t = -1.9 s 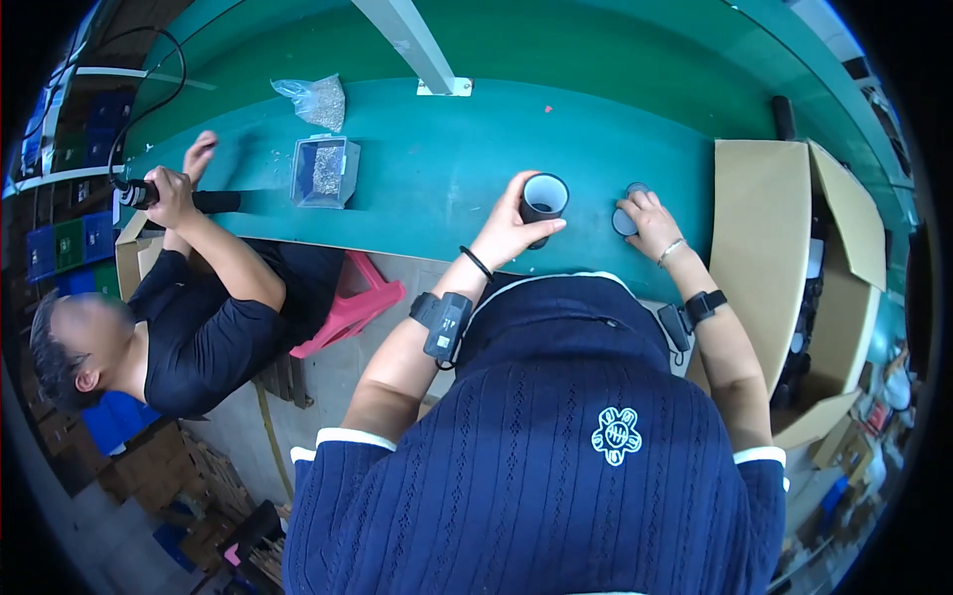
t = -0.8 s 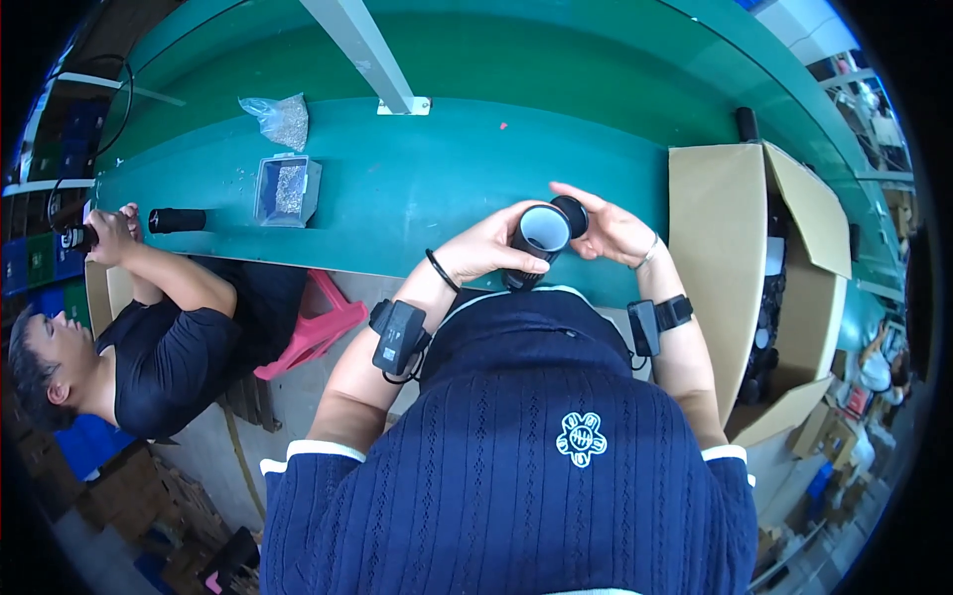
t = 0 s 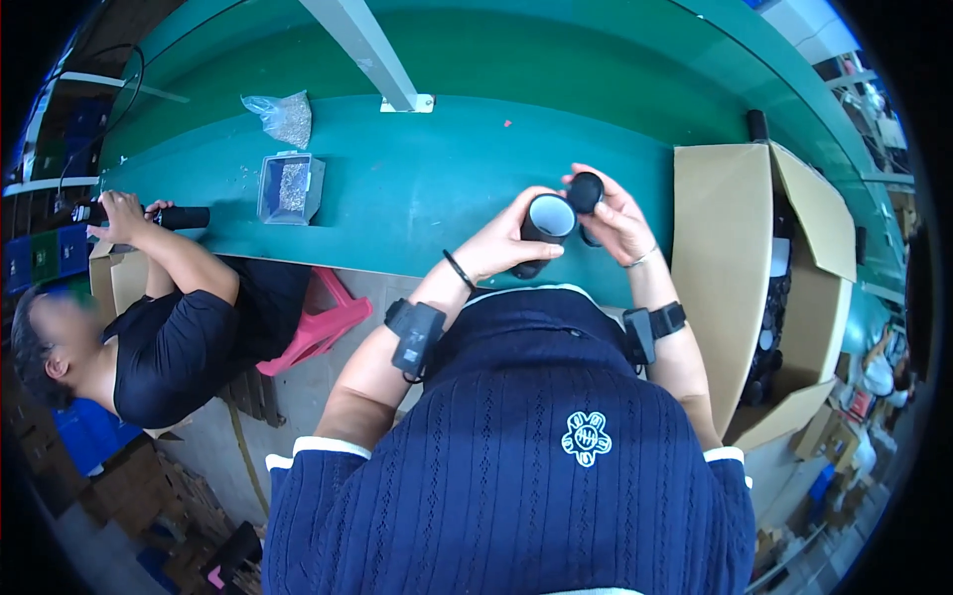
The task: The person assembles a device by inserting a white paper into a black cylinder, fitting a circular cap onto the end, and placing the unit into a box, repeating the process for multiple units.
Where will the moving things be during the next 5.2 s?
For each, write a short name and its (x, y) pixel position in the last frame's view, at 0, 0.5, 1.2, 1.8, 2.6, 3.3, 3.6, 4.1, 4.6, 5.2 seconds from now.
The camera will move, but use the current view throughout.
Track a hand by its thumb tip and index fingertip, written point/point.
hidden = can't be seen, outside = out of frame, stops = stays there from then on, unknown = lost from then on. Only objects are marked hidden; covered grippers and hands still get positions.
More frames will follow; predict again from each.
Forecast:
black cylinder: (543, 231) (535, 230) (531, 232) stops
round black cap: (585, 192) (560, 224) (561, 227) (558, 228) (555, 232) (550, 234) (548, 231) (627, 202) stops
left hand: (562, 255)/(564, 200) (562, 252)/(553, 200) (567, 240)/(556, 207) (565, 241)/(555, 209) (562, 244)/(551, 212) (553, 245)/(547, 217) (553, 242)/(545, 211) (545, 256)/(529, 210) (538, 252)/(524, 208) (543, 258)/(532, 209)
right hand: (600, 208)/(575, 169) (567, 248)/(555, 200) (567, 253)/(556, 208) (564, 254)/(552, 207) (564, 261)/(553, 213) (552, 264)/(543, 215) (550, 260)/(543, 212) (617, 213)/(629, 186) (593, 204)/(605, 181) (635, 184)/(599, 163)

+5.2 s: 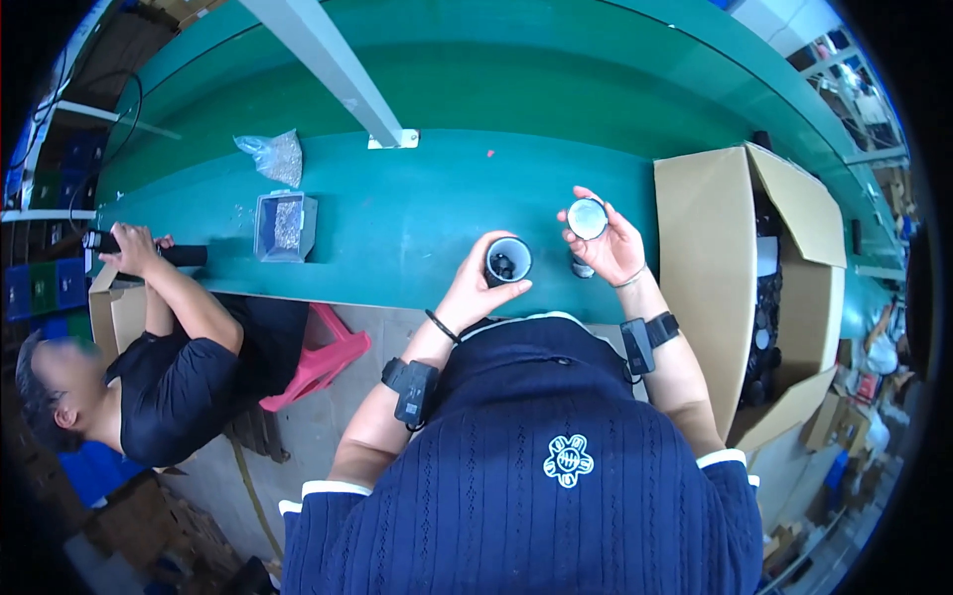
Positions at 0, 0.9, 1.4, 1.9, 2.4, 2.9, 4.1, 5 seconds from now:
round black cap: (587, 217) (551, 240) (542, 256) (540, 257) (537, 257) (536, 262) (596, 223) (596, 223)
round black cap: hidden hidden hidden hidden hidden hidden (581, 244) (553, 252)
left hand: (527, 286)/(513, 239) (541, 282)/(531, 236) (549, 284)/(533, 238) (545, 269)/(533, 240) (540, 268)/(531, 242) (537, 274)/(531, 244) (525, 280)/(508, 237) (536, 284)/(523, 237)
right hand: (613, 204)/(576, 188) (556, 265)/(543, 216) (548, 281)/(538, 240) (543, 283)/(533, 245) (538, 283)/(531, 246) (537, 284)/(526, 248) (579, 260)/(579, 227) (556, 280)/(541, 231)

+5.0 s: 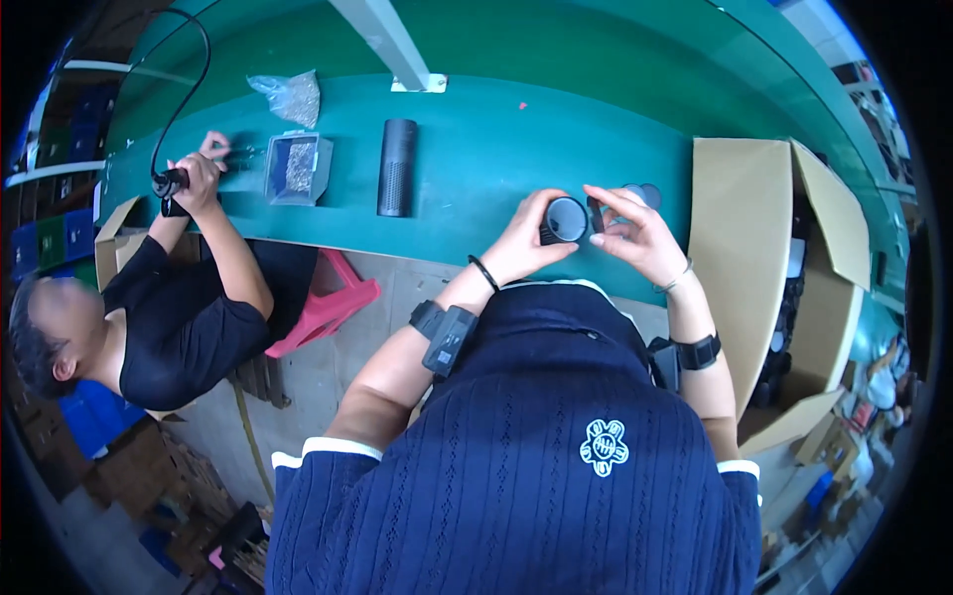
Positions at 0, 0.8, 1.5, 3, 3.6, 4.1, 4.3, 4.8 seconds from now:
black cylinder: (561, 222) (534, 223) (535, 224) (544, 240) (539, 225) (621, 65) (684, 65) (752, 112)
black cylinder: (396, 168) (396, 168) (396, 168) (396, 168) (396, 168) (392, 166) (406, 164) (440, 154)
round black cap: (596, 216) (564, 217) (565, 220) (570, 229) (562, 210) (607, 36) (677, 47) (694, 44)
left hand: (571, 248)/(563, 196) (585, 233)/(573, 198) (584, 235)/(575, 203) (586, 250)/(570, 187) (577, 223)/(556, 166) (441, 164)/(397, 142) (432, 185)/(374, 160) (463, 198)/(427, 159)
right hand: (596, 246)/(586, 191) (580, 247)/(579, 201) (579, 250)/(577, 207) (580, 211)/(567, 205) (580, 190)/(565, 180) (627, 102)/(643, 76) (684, 85)/(705, 75) (612, 103)/(607, 85)

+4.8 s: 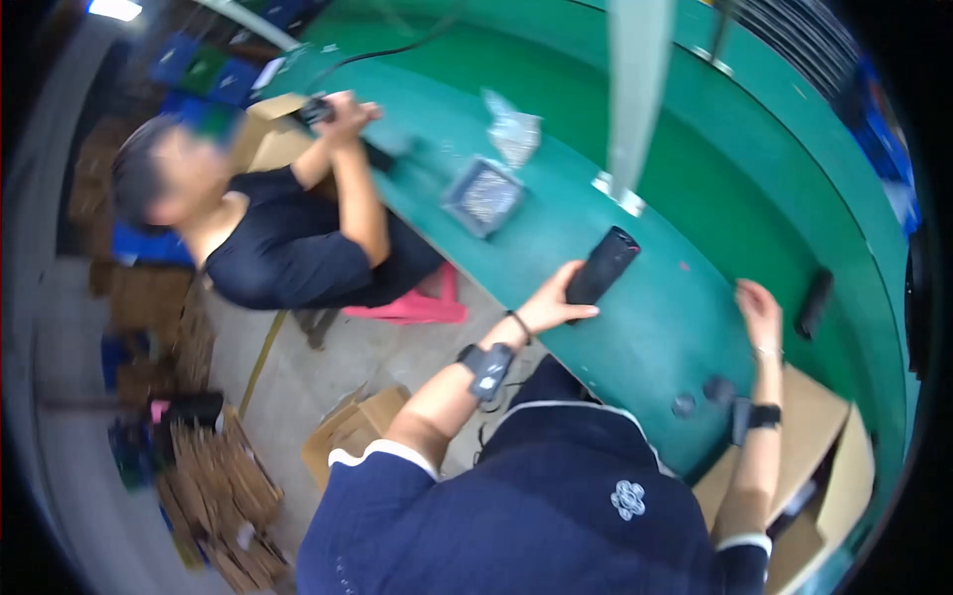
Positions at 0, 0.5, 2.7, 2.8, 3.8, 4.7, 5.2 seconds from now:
black cylinder: (602, 268) (662, 333) (657, 314) (657, 314) (657, 314) (657, 314) (638, 333)
white paper sheet: hidden hidden (669, 397) (669, 397) (649, 408) (677, 393) (709, 355)
left hand: (598, 313)/(588, 263) (618, 375)/(640, 294) (669, 389)/(680, 379) (665, 389)/(677, 380) (626, 387)/(651, 387) (639, 360)/(643, 320) (651, 347)/(660, 299)
right hand: (741, 299)/(745, 281) (705, 333)/(702, 311) (680, 420)/(688, 396) (681, 416)/(694, 388) (671, 402)/(668, 390) (698, 399)/(698, 387) (729, 370)/(735, 344)

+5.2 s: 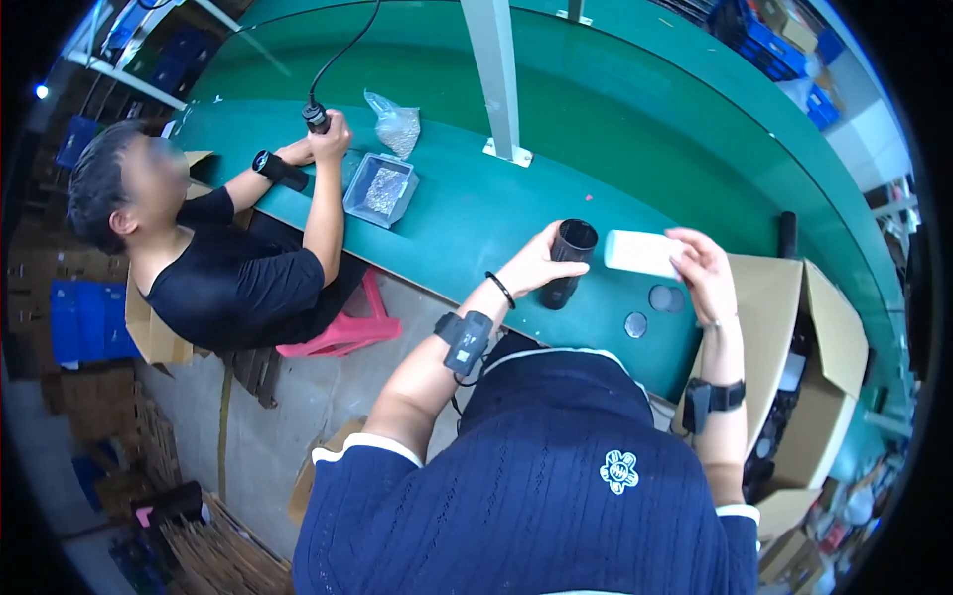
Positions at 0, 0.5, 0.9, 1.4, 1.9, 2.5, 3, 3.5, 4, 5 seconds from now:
black cylinder: (567, 262) (551, 257) (554, 253) (546, 254) (543, 257) (549, 257) (549, 253) (537, 250) (538, 261) (555, 265)
white paper sheet: (645, 253) (574, 241) (565, 232) (546, 244) (544, 255) (549, 255) (549, 251) (536, 248) (539, 259) (553, 260)
left hand: (586, 268)/(578, 224) (569, 285)/(570, 240) (566, 282)/(569, 234) (560, 275)/(560, 227) (542, 284)/(534, 265) (549, 288)/(539, 271) (552, 286)/(541, 269) (545, 278)/(538, 262) (542, 288)/(531, 271) (552, 294)/(551, 281)
right hand: (671, 258)/(666, 234) (604, 239)/(590, 226) (596, 248)/(575, 238) (567, 257)/(540, 235) (564, 277)/(552, 258) (566, 281)/(557, 265) (567, 279)/(557, 261) (554, 275)/(544, 260) (555, 284)/(551, 270) (568, 287)/(556, 277)

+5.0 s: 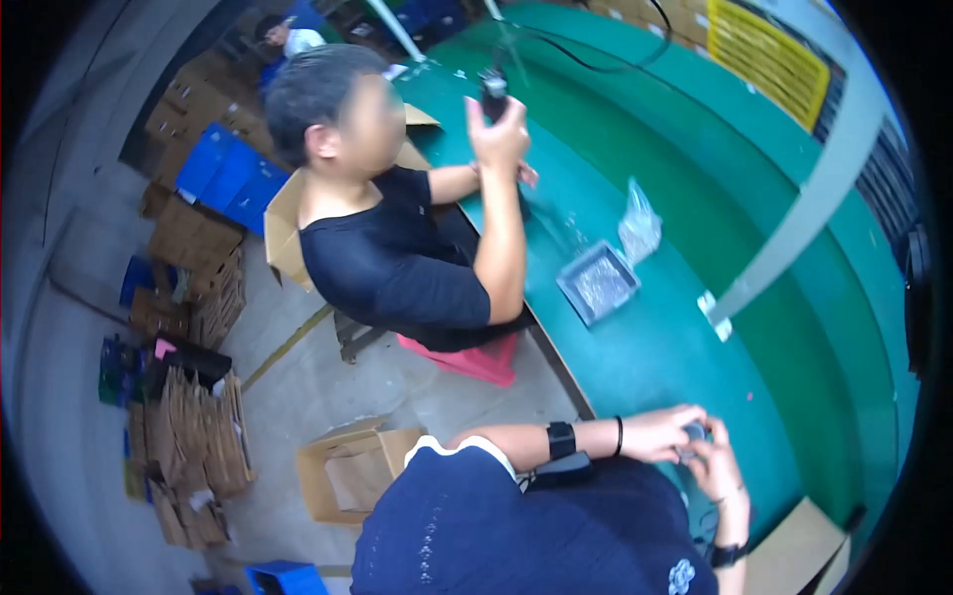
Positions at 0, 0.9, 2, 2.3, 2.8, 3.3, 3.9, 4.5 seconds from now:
black cylinder: (692, 439) (674, 421) (714, 448) (704, 433) (705, 419) (707, 425) stops
round black cap: hidden (711, 511) (744, 451) (827, 493) (758, 462) (751, 450) (721, 437) (722, 437)
white paper sheet: (694, 434) (675, 421) (724, 438) (715, 412) (720, 406) (710, 424) hidden hidden
left hand: (675, 462)/(682, 451) (665, 445)/(675, 431) (709, 471)/(740, 440) (707, 445)/(727, 408) (715, 432)/(723, 389) (702, 450)/(720, 409) (708, 463)/(727, 419) (717, 454)/(727, 422)
right hand: (689, 462)/(686, 449) (704, 518)/(725, 510) (737, 471)/(754, 435) (821, 526)/(842, 483) (781, 469)/(768, 437) (768, 457)/(761, 425) (714, 458)/(733, 423) (712, 459)/(730, 425)

